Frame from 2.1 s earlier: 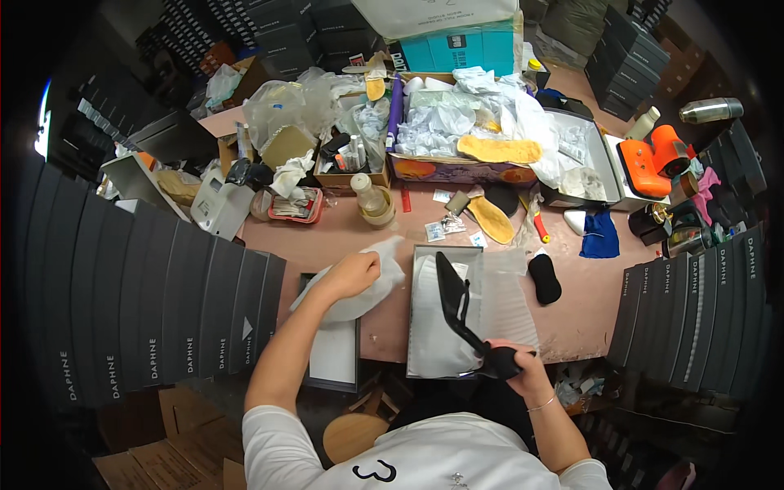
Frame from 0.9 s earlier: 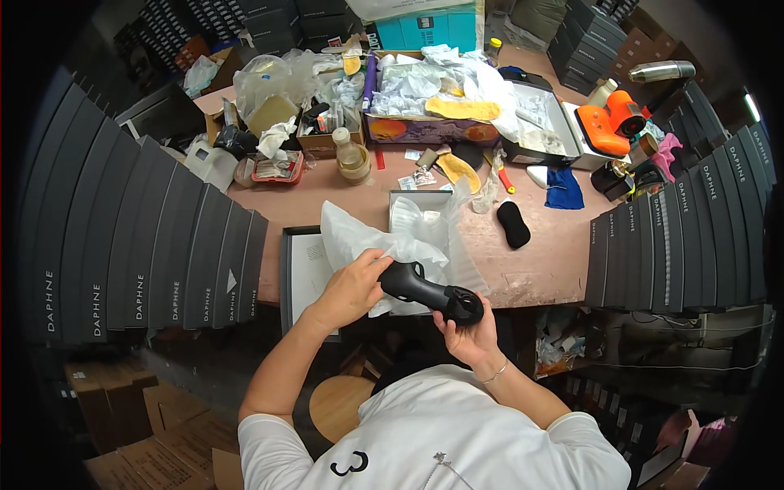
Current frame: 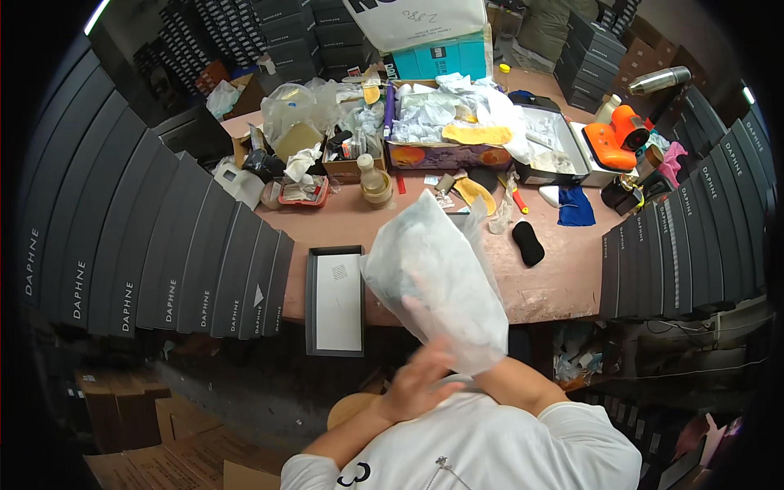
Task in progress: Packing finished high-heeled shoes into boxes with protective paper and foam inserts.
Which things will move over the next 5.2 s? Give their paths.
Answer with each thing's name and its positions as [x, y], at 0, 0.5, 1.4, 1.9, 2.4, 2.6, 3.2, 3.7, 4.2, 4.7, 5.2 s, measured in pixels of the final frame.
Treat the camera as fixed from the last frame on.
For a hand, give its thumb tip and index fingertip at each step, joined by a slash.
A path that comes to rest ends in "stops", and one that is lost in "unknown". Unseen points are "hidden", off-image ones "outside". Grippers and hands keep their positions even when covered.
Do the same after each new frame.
white translucent shoe bag: [435, 279] [394, 315] [435, 257] hidden hidden hidden hidden hidden hidden hidden hidden
gray shoebox base: [443, 248] [443, 248] [443, 248] [443, 248] [430, 275] [434, 279] [607, 280] [750, 272] hidden hidden hidden
gray DAPHNE shoebox lid: [334, 300] [334, 300] [331, 303] [454, 272] [423, 270] [428, 274] [601, 270] hidden hidden hidden hidden
left hand: [445, 376]/[438, 352] [353, 317]/[344, 276] [380, 307]/[360, 293] [409, 311]/[413, 295] [395, 280]/[399, 287] [399, 279]/[401, 287] [565, 292]/[561, 256] unknown
right hand: [405, 308]/[407, 274] [452, 335]/[430, 305] [474, 270]/[488, 244] [480, 277]/[483, 258] [448, 268]/[457, 263] [453, 271]/[457, 271] [631, 297]/[635, 269] unknown

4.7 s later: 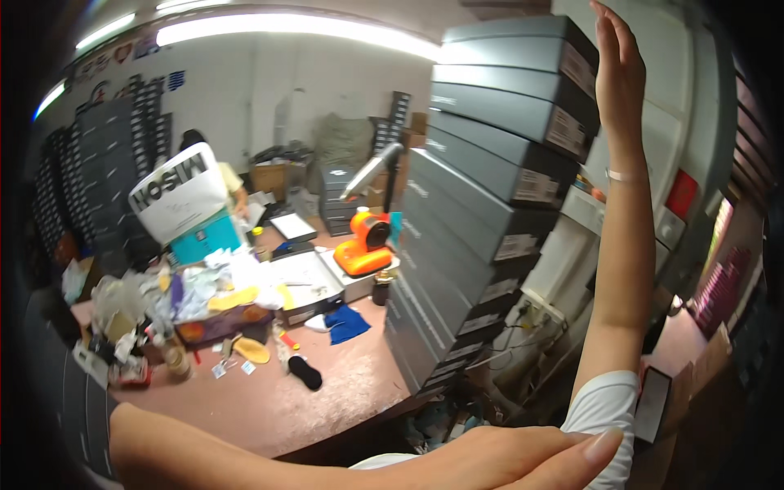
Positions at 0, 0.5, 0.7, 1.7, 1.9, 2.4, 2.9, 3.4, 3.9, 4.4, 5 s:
gray shoebox base: hidden hidden hidden hidden [48, 235] [232, 444] [260, 456] [228, 419] stops
gray DAPHNE shoebox lid: hidden hidden hidden hidden hidden [198, 432] [198, 407] [170, 439] [149, 435] stops
white ribbed foam sheet: hidden hidden hidden hidden hidden hidden hidden [219, 412] [208, 402] [156, 408] [156, 408]
left hand: [655, 469]/[604, 488] outside outside [178, 470]/[159, 453] [116, 454]/[119, 423] [202, 449]/[217, 440] [208, 433]/[223, 432] [187, 463]/[166, 446] [284, 472]/[286, 460] [210, 429]/[210, 424] [205, 424]/[216, 422]

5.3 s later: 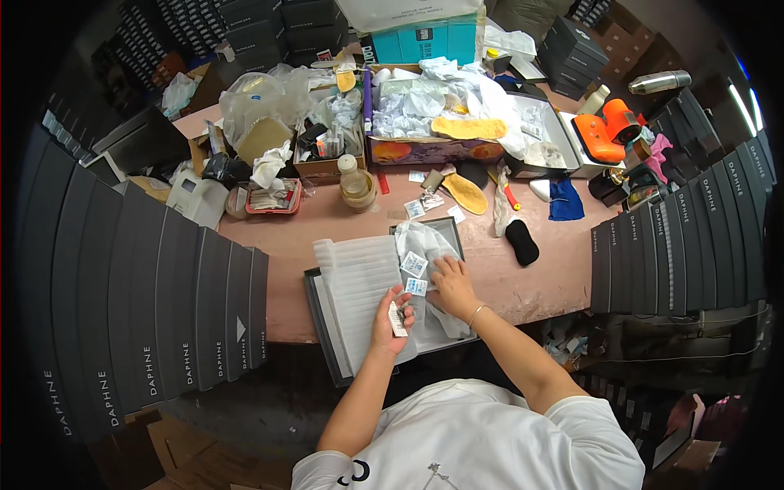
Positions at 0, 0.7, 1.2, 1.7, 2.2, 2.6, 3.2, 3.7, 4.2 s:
gray shoebox base: [435, 287] [435, 287] [435, 287] [435, 287] [435, 287] [435, 287] [432, 286] [437, 285] [446, 304]
white ribbed foam sheet: [358, 294] [358, 294] [358, 294] [358, 294] [358, 294] [358, 294] [358, 294] [392, 275] [379, 272]
shoe wrapped in white bag: [419, 255] [419, 255] [417, 268] [422, 266] [514, 225] [503, 233] stops
small sachets and paper tags: [402, 312] [404, 318] [391, 327] [389, 331] [405, 334] hidden hidden hidden hidden
white translucent shoe bag: hidden hidden hidden hidden [434, 272] [459, 265] [433, 259] [451, 267] [424, 271]
left hand: [389, 292]/[401, 287] [391, 295]/[401, 286] [377, 305]/[399, 301] [374, 302]/[383, 318] [408, 310]/[411, 303] [432, 297]/[423, 290] [407, 297]/[395, 284] [411, 301]/[410, 278] [425, 336]/[424, 323]
right hand: [434, 293]/[436, 280] [422, 303]/[414, 289] [421, 313]/[427, 308] [419, 318]/[426, 306] [477, 283]/[482, 266] [508, 271]/[499, 270] [432, 300]/[442, 266] [474, 279]/[473, 255] [430, 269]/[424, 239]

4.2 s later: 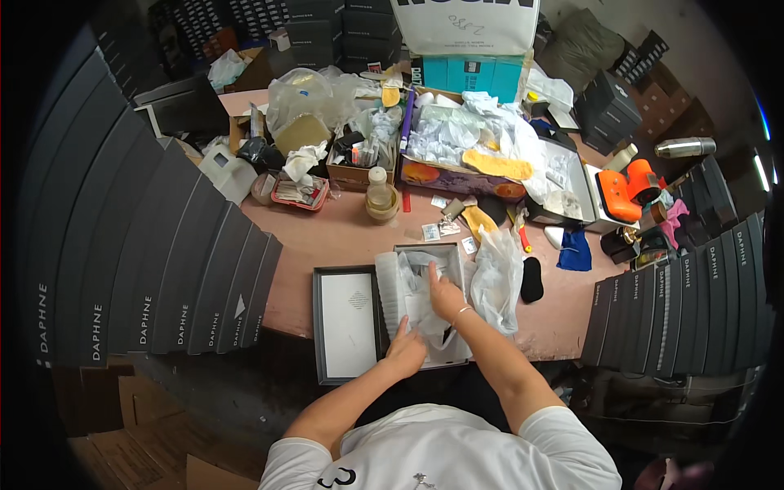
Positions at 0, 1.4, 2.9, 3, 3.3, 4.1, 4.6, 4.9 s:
white translucent shoe bag: [429, 292] [425, 276] [443, 280] stops
black high-heeled shoe: hidden hidden [394, 329] [390, 332] [378, 347] [377, 340] [384, 337] [373, 331]
crumpled white paper wad: hidden hidden [393, 303] [387, 305] [398, 307] [423, 312] [421, 299] [421, 299]
white foam toe insert: hidden hidden hidden hidden hidden [371, 325] [377, 317] [429, 279]
left hand: [416, 353]/[418, 341] [355, 199]/[366, 194] [366, 306]/[404, 316] [359, 308]/[398, 316] [347, 329]/[388, 328] [347, 326]/[384, 332] [357, 323]/[389, 324] [333, 312]/[373, 316]
right hand: [435, 291]/[436, 262] [480, 329]/[484, 299] [413, 316]/[411, 293] [403, 325]/[396, 302] [381, 336]/[366, 306] [424, 328]/[424, 302] [389, 330]/[388, 324] [427, 296]/[432, 278]

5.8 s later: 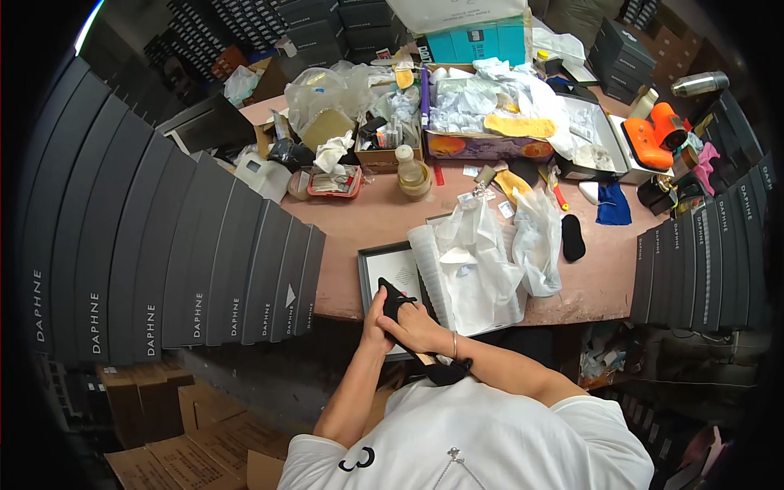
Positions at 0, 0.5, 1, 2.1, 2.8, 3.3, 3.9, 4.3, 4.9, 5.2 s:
black high-heeled shoe: [416, 336] [419, 342] [428, 342] [434, 322] [434, 315] [429, 321] [431, 313] [440, 317] [418, 288] [382, 283]
crumpled white paper wad: [464, 271] [464, 271] [464, 271] [464, 271] [464, 271] [463, 260] [445, 293] [434, 301] hidden hidden
white foam toe insert: [458, 256] [458, 256] [458, 256] [429, 305] [427, 302] [426, 303] [424, 294] [422, 285] [417, 269] hidden
left hand: [381, 287]/[399, 292] [385, 290]/[403, 295] [399, 290]/[418, 291] [421, 320]/[438, 316] [416, 310]/[436, 308] [410, 317]/[432, 317] [405, 304]/[433, 304] [428, 309]/[445, 314] [406, 286]/[429, 287] [378, 274]/[413, 266]
right hand: [379, 330]/[393, 320] [383, 339]/[405, 334] [399, 350]/[418, 337] [440, 321]/[445, 315] [441, 305]/[434, 295] [468, 274]/[459, 258] [454, 306]/[445, 283] [442, 304]/[442, 297] [447, 297]/[465, 233] [465, 347]/[464, 312]

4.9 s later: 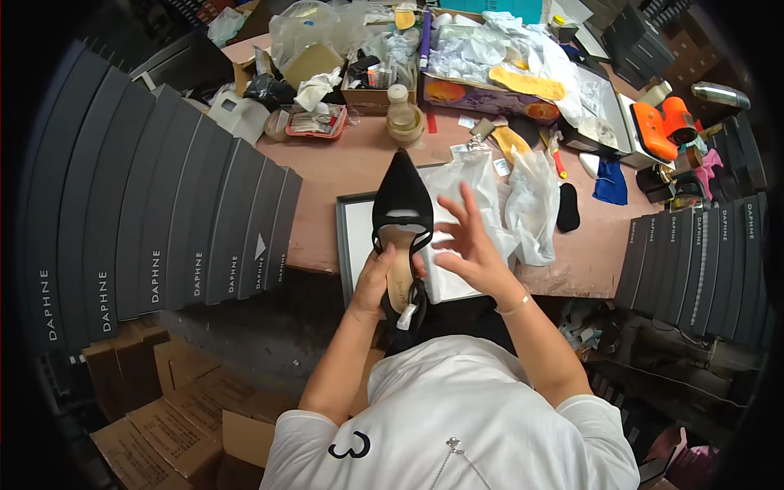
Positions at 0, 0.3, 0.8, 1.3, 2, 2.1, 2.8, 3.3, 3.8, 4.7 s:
black high-heeled shoe: [402, 245] [361, 236] [382, 249] [427, 256] [440, 164] [436, 164] [378, 205] [380, 223] [384, 220] [428, 234]
black oval sponge: [567, 207] [567, 207] [567, 207] [567, 207] [525, 130] [524, 131] [446, 239] [430, 274] [435, 305] [556, 219]
left hand: [389, 242]/[413, 244] [357, 226]/[398, 220] [392, 251]/[429, 235] [416, 270]/[439, 263] [461, 169]/[455, 162] [456, 168]/[449, 162] [397, 207]/[401, 194] [377, 231]/[401, 208] [372, 227]/[406, 218] [401, 221]/[435, 239]
right hand: [436, 258]/[460, 187] [449, 313]/[449, 275] [409, 323]/[406, 296] [450, 315]/[450, 301] [531, 140]/[529, 123] [529, 139]/[527, 127] [460, 260]/[444, 243] [444, 296]/[423, 280] [454, 323]/[436, 307] [561, 210]/[569, 200]

